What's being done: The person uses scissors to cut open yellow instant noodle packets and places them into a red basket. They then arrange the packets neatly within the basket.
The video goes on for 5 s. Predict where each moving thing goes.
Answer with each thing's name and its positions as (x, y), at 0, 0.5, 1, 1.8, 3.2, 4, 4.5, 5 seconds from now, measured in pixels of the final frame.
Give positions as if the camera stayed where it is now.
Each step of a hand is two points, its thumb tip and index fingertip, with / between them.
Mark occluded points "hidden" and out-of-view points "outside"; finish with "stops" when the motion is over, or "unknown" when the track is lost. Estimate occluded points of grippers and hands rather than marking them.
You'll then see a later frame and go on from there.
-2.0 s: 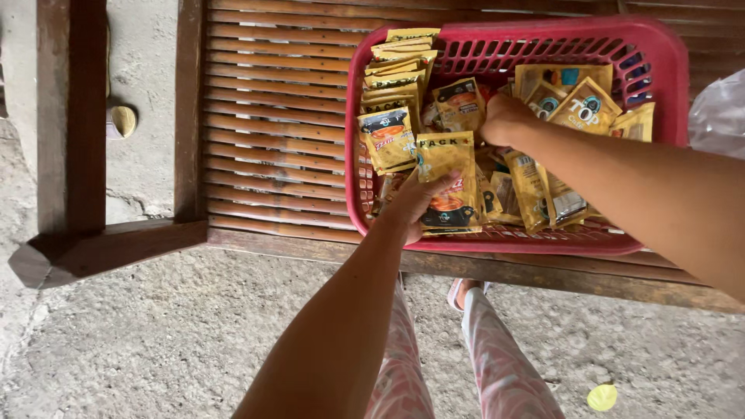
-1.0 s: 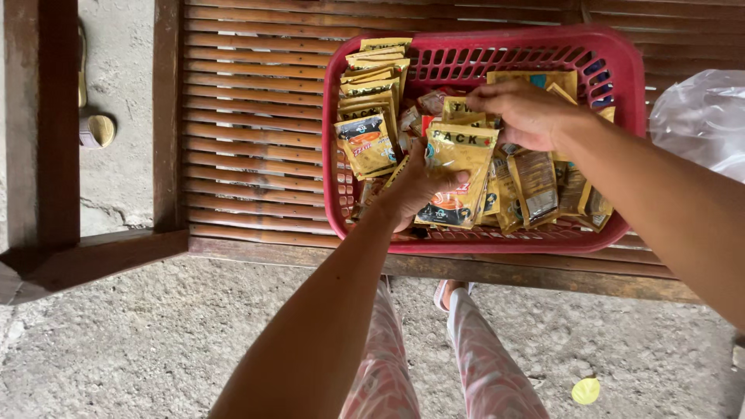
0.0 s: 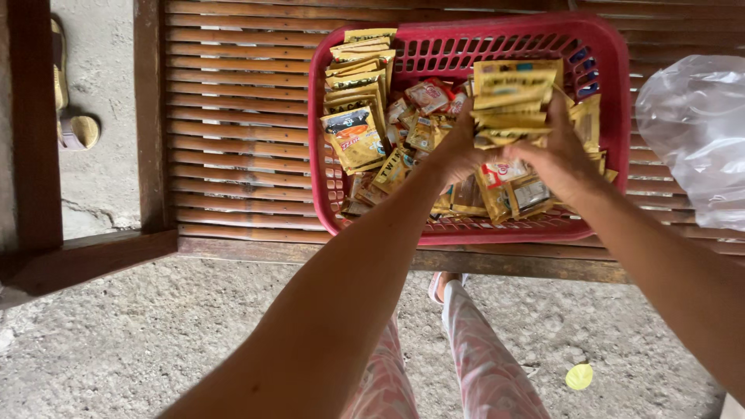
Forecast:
first stack of yellow sachets: (512, 107) (510, 121) (492, 112) (499, 50) (468, 44) (418, 69) (430, 69) (430, 69)
left hand: (511, 154)/(493, 99) (492, 155)/(478, 102) (472, 147)/(460, 98) (453, 147)/(428, 99) (463, 130)/(448, 134) (463, 126)/(440, 139) (457, 145)/(433, 112) (413, 174)/(397, 173)
right hand: (506, 159)/(531, 96) (491, 161)/(513, 109) (480, 161)/(506, 88) (484, 96)/(498, 57) (462, 83)/(482, 17) (425, 98)/(446, 67) (466, 61)/(473, 52) (442, 177)/(423, 169)

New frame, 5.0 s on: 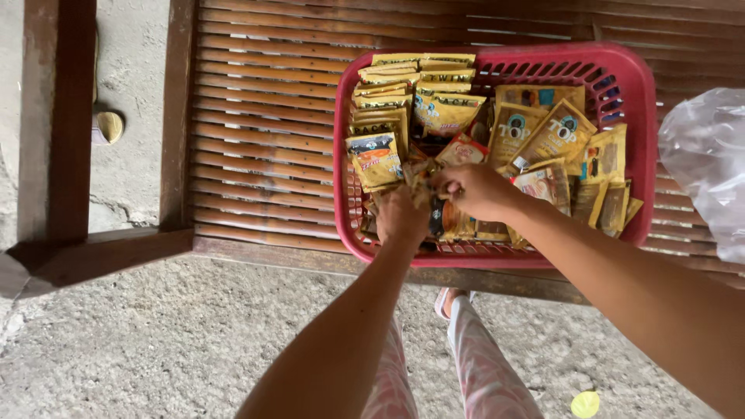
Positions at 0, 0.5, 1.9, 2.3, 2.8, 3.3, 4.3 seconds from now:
second stack of yellow sachets: (417, 183) (419, 193) (432, 207) (419, 209) (413, 210) (380, 193) (384, 182)
left hand: (427, 196)/(411, 195) (421, 166)/(431, 175) (412, 182)/(418, 179) (392, 187)/(406, 193) (402, 197)/(413, 195) (372, 182)/(378, 176) (369, 167)/(380, 163)
right hand: (456, 202)/(438, 192) (464, 214)/(463, 193) (464, 224)/(470, 212) (481, 201)/(483, 196) (450, 160)/(446, 156) (477, 209)/(482, 198) (486, 191)/(485, 169)

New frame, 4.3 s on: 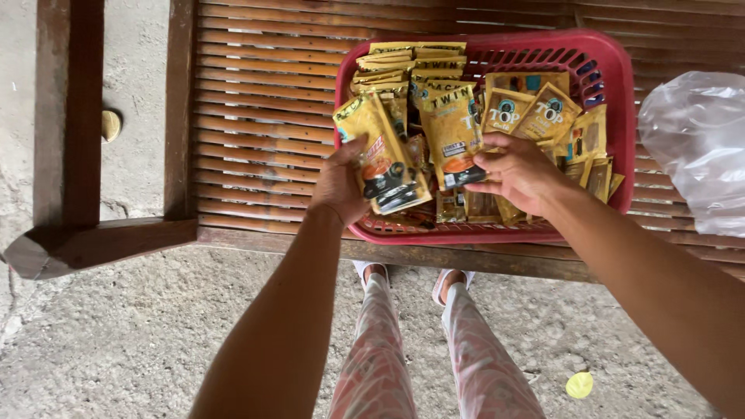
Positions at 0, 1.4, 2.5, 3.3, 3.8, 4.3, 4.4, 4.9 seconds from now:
second stack of yellow sachets: (378, 154) (409, 166) (445, 151) (461, 143) (493, 98) (440, 81) (434, 81) (423, 90)
left hand: (364, 138)/(374, 136) (410, 155)/(397, 149) (446, 128)/(446, 128) (458, 134)/(459, 137) (460, 117)/(468, 92) (441, 146)/(436, 133) (441, 150)/(435, 139) (444, 158)/(433, 152)
right hand: (477, 159)/(476, 141) (472, 143)/(467, 135) (529, 112)/(583, 102) (490, 119)/(474, 130) (484, 131)/(492, 97) (445, 114)/(452, 55) (439, 112)/(459, 54) (422, 120)/(451, 92)

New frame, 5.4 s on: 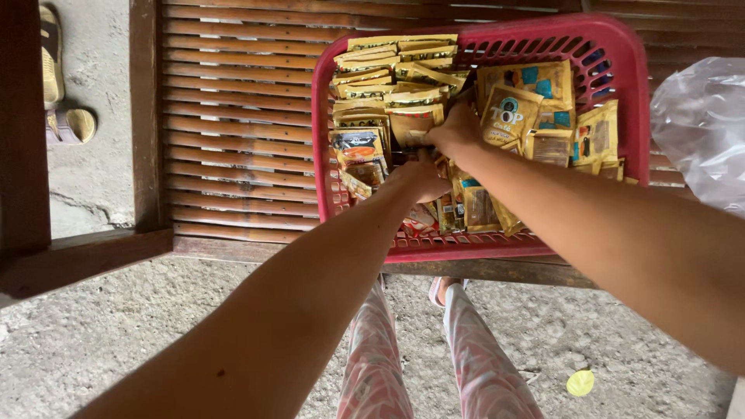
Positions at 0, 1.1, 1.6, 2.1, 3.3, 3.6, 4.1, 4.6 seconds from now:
second stack of yellow sachets: (419, 108) (419, 110) (439, 124) stops
third stack of yellow sachets: hidden hidden hidden hidden (461, 224) (448, 211) (447, 208) (503, 190)
red plastic basket: (480, 140) (475, 152) (482, 165) (513, 206) stops
left hand: (447, 186)/(420, 155) (440, 157)/(419, 141) (444, 141)/(428, 143) (445, 141)/(433, 143) (461, 209)/(454, 204) (437, 194)/(442, 188) (440, 175)/(446, 187) (495, 175)/(487, 178)
right hand: (425, 140)/(441, 127) (441, 128)/(443, 105) (552, 113)/(554, 99) (535, 143)/(537, 134) (526, 218)/(524, 206) (483, 213)/(514, 181) (544, 201)/(545, 194) (546, 141)/(549, 100)

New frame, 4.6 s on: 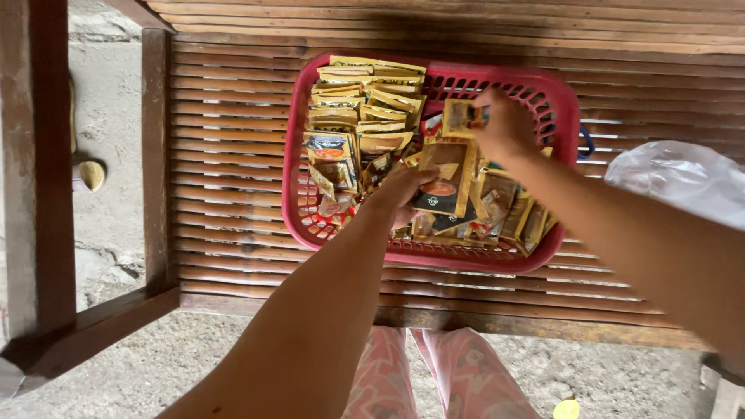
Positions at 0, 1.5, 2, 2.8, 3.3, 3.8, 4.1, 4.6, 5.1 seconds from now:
third stack of yellow sachets: (446, 180) (410, 207) (413, 197) (404, 209) (392, 209) (414, 205) (440, 206) (479, 162) (477, 181)
left hand: (436, 166)/(433, 173) (407, 192)/(404, 186) (416, 166)/(416, 172) (385, 173)/(404, 187) (381, 179)/(390, 186) (404, 167)/(415, 172) (439, 169)/(439, 178) (481, 147)/(450, 141) (478, 155)/(452, 136)
right hand: (478, 141)/(475, 108) (488, 146)/(484, 149) (432, 193)/(428, 182) (423, 212)/(401, 205) (431, 210)/(448, 168) (437, 171)/(432, 181) (438, 190)/(464, 170) (502, 181)/(494, 188) (509, 179)/(497, 177)

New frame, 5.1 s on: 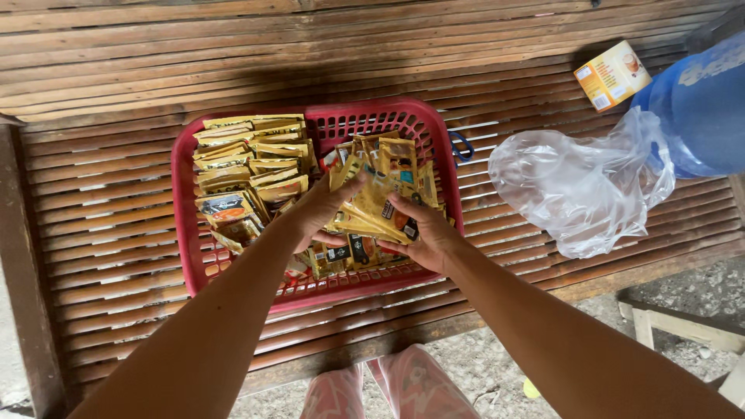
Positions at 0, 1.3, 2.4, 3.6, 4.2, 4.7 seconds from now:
third stack of yellow sachets: (372, 204) (355, 215) (354, 118) (332, 150) stops
left hand: (363, 181)/(341, 168) (358, 226)/(352, 191) (381, 156)/(348, 145) (380, 172)/(364, 188) (346, 160)/(348, 174) (358, 162)/(363, 167)
right hand: (394, 196)/(390, 195) (360, 215)/(364, 178) (368, 124)/(362, 93) (339, 129)/(329, 118) (343, 135)/(326, 120) (341, 150)/(329, 126)

